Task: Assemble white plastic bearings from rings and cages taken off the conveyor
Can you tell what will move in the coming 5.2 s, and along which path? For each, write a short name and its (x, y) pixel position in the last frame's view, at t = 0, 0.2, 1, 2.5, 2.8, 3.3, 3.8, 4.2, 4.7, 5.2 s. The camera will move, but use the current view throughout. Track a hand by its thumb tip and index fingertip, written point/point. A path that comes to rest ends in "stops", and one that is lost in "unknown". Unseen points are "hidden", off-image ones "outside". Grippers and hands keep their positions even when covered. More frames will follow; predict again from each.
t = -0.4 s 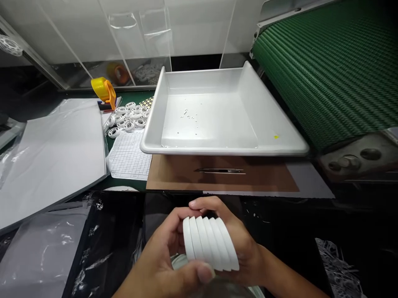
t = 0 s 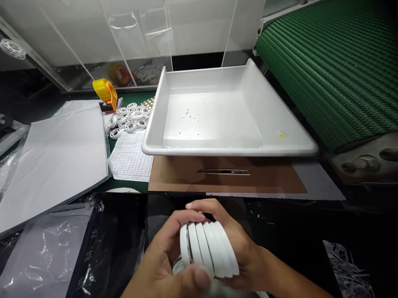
stack of white plastic rings: (209, 248) (207, 244) (196, 253) (191, 253) (193, 251) (197, 254) (197, 255) (197, 255) (185, 255) (193, 241)
white plastic bearing ring: (185, 246) (184, 245) (171, 258) (169, 260) (168, 255) (175, 260) (174, 260) (168, 263) (164, 259) hidden
left hand: (216, 272)/(204, 224) (223, 264)/(202, 219) (219, 270)/(202, 226) (209, 273)/(194, 230) (207, 271)/(193, 224) (205, 268)/(197, 227) (207, 284)/(196, 227) (207, 272)/(190, 234) (219, 283)/(186, 235) (199, 256)/(202, 217)
right hand: (195, 277)/(190, 214) (200, 283)/(193, 203) (194, 284)/(182, 214) (185, 285)/(175, 216) (180, 275)/(177, 217) (186, 287)/(179, 217) outside/(178, 221) (186, 294)/(182, 214) (191, 296)/(172, 227) (188, 262)/(175, 230)

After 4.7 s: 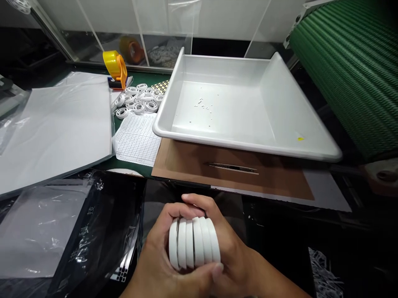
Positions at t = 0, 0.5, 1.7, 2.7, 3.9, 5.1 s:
stack of white plastic rings: (194, 243) (201, 230) (183, 243) (182, 255) (176, 246) (163, 260)
white plastic bearing ring: hidden hidden (187, 241) (230, 229) (257, 213) (195, 160)
white plastic bearing ring: hidden hidden hidden (185, 253) (234, 213) (188, 161)
left hand: (230, 275)/(193, 223) (202, 245)/(213, 207) (200, 284)/(190, 220) outside/(189, 203) (168, 289)/(188, 196) (168, 233)/(173, 192)
right hand: (202, 285)/(182, 213) (199, 250)/(180, 217) (209, 256)/(199, 227) (236, 257)/(215, 257) (237, 240)/(219, 233) (193, 177)/(197, 181)

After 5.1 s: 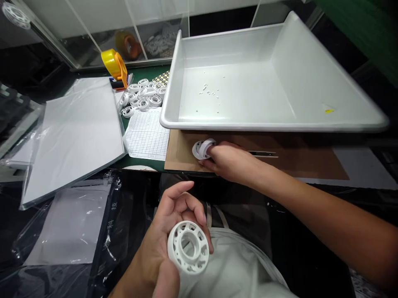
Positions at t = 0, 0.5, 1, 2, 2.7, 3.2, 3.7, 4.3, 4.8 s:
stack of white plastic rings: (188, 248) (171, 241) (167, 237) (159, 228) (171, 252) (174, 253) (169, 255) (168, 250) (170, 261)
white plastic bearing ring: (207, 149) (199, 146) (194, 146) (184, 145) stops
white plastic bearing ring: hidden hidden hidden (160, 226) (174, 250) (176, 252) (171, 255) (170, 248) (172, 260)
slim metal trimming knife: (252, 153) hidden hidden (225, 203) (202, 234) (203, 228) (202, 229) (203, 234) (205, 237)
left hand: (189, 222)/(190, 182) (171, 251)/(186, 206) (192, 156)/(197, 142) (110, 238)/(173, 181) (146, 241)/(190, 164) (180, 213)/(188, 162) (150, 250)/(189, 162) (146, 278)/(177, 154) (144, 282)/(184, 157)

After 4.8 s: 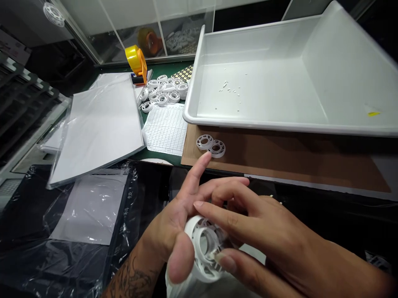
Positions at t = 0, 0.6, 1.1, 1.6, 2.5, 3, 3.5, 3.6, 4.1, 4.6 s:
stack of white plastic rings: (205, 248) (207, 254) (206, 258) (207, 257) (208, 253) (209, 247) (211, 241) (210, 241) (214, 227) (215, 228)
slim metal trimming knife: (248, 228) (246, 230) (246, 230) (245, 227) (246, 225) (248, 218) (268, 238) (268, 235) (250, 218) hidden
left hand: (195, 260)/(208, 152) (203, 268)/(213, 156) (221, 256)/(216, 158) (234, 265)/(216, 158) (231, 275)/(218, 153) unknown
right hand: (220, 254)/(193, 219) (220, 260)/(191, 230) (219, 260)/(193, 232) (215, 251)/(196, 237) (220, 251)/(195, 232) (236, 256)/(204, 228) outside/(215, 259) outside/(219, 259) (238, 236)/(202, 194) (229, 233)/(203, 197)

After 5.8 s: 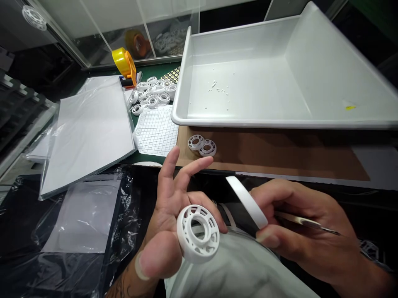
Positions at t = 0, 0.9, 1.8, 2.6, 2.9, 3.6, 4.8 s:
stack of white plastic rings: (198, 233) (191, 221) (199, 211) (207, 234) (206, 233) (211, 222) (210, 220)
white plastic bearing ring: (246, 203) (238, 153) (236, 147) stops
slim metal trimming knife: (305, 222) (260, 167) (236, 237) (247, 211) (247, 211) (261, 211) (265, 210)
left hand: (154, 263)/(174, 146) (186, 205)/(198, 159) (197, 210)/(208, 186) (199, 224)/(220, 214) (200, 228)/(219, 214) (230, 267)/(207, 200) (238, 269)/(205, 204)
right hand: (250, 231)/(253, 220) (238, 163)/(238, 160) (209, 232)/(213, 228) (231, 239)/(198, 204) (227, 238)/(198, 203) (238, 219)/(207, 191) (236, 212)/(218, 194)

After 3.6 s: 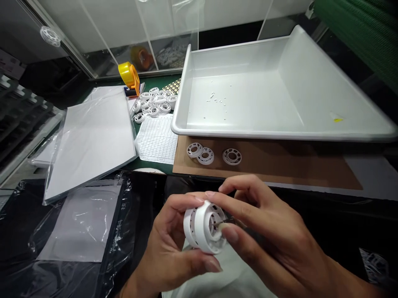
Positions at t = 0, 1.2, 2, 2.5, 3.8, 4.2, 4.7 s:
stack of white plastic rings: (205, 227) (204, 225) (202, 228) (200, 227) (200, 243) (199, 239) (204, 228)
slim metal trimming knife: (249, 217) (254, 217) (249, 241) (252, 249) (254, 214) (250, 239) (279, 272)
left hand: (221, 269)/(202, 206) (229, 272)/(199, 210) (221, 282)/(195, 210) (219, 280)/(191, 210) (200, 291)/(199, 211) (189, 274)/(200, 209) (197, 245)/(206, 206)
right hand: (228, 224)/(202, 198) (229, 218)/(213, 201) (248, 290)/(205, 228) (262, 284)/(212, 232) (234, 225)/(209, 212) (250, 252)/(210, 217) (230, 248)/(217, 235)

